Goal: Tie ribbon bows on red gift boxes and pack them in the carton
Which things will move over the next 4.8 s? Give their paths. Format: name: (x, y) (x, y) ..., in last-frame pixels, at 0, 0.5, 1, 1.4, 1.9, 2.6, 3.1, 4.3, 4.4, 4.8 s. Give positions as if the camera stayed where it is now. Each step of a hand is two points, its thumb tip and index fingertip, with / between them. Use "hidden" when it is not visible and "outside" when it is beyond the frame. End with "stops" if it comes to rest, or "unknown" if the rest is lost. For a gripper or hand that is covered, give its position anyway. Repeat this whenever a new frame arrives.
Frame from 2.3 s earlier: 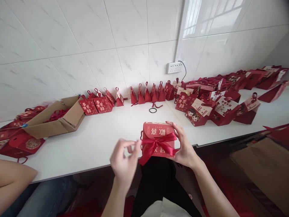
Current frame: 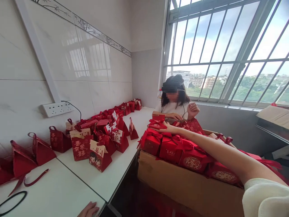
right hand: (158, 128)/(159, 119) (163, 116)/(162, 114) outside/(98, 213) outside outside outside unknown

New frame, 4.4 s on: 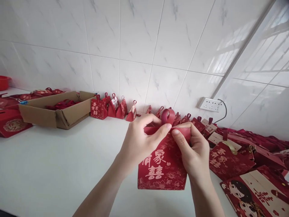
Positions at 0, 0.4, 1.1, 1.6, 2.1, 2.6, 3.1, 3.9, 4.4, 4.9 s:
red floral triangular gift box: (163, 159) (171, 161) (167, 162) (169, 168) (165, 163) (169, 162) (170, 163) (180, 123) (182, 126) (186, 129)
left hand: (170, 125)/(163, 133) (173, 132)/(166, 143) (174, 133)/(170, 142) (174, 134)/(170, 144) (172, 135)/(167, 144) (176, 137)/(170, 146) (174, 134)/(169, 142) (160, 118)/(169, 111) (180, 141)/(177, 114) (184, 150)/(176, 126)
right hand: (174, 129)/(173, 134) (178, 134)/(179, 137) (179, 139)/(179, 134) (179, 138)/(179, 140) (176, 138)/(176, 143) (181, 136)/(180, 142) (181, 134)/(179, 138) (187, 117)/(179, 121) unknown

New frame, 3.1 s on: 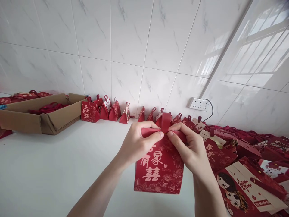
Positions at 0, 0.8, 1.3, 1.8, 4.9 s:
red floral triangular gift box: (159, 162) (170, 123) (171, 125) (174, 128) hidden
left hand: (163, 133)/(158, 141) (149, 119)/(158, 112) (165, 138)/(165, 114) (171, 148)/(165, 125) unknown
right hand: (170, 133)/(168, 137) (176, 117)/(170, 121) unknown

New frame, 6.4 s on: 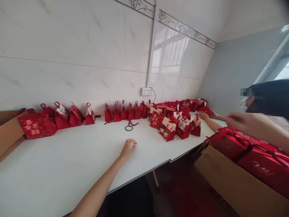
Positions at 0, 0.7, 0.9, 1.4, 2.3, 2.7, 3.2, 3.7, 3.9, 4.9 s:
cartoon couple triangular gift box: (168, 129) (168, 129) (168, 129) (163, 129) (117, 134) (125, 138) (124, 133) (124, 134) (124, 134) (125, 137)
left hand: (135, 146)/(137, 145) (107, 144)/(108, 144) (105, 143)/(107, 142) (117, 142)/(119, 141) (116, 116)/(117, 120) (124, 117)/(125, 121) (118, 114)/(120, 119) stops

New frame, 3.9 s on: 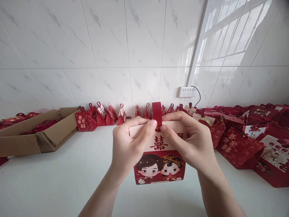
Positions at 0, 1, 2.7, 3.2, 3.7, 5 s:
cartoon couple triangular gift box: (159, 154) (162, 158) (158, 126) (166, 109) (165, 113) (151, 123)
left hand: (154, 122)/(157, 131) (156, 121)/(154, 130) (126, 111)/(134, 103) (166, 132)/(165, 113) (162, 128)/(159, 114) (123, 108)/(138, 106)
right hand: (162, 126)/(161, 125) (162, 130)/(160, 117) (116, 118)/(107, 122) (174, 105)/(173, 109) (161, 113)/(163, 115) (157, 119)/(154, 119)

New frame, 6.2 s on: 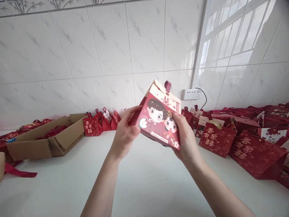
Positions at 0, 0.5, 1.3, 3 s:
cartoon couple triangular gift box: (159, 118) (161, 125) (176, 133) (200, 135)
left hand: (137, 123)/(143, 107) (146, 114)/(157, 120) (188, 159)/(165, 126) (179, 132)/(192, 130)
right hand: (171, 113)/(170, 115) (179, 117)/(173, 120) (192, 112)/(179, 116) (226, 123)/(197, 128)

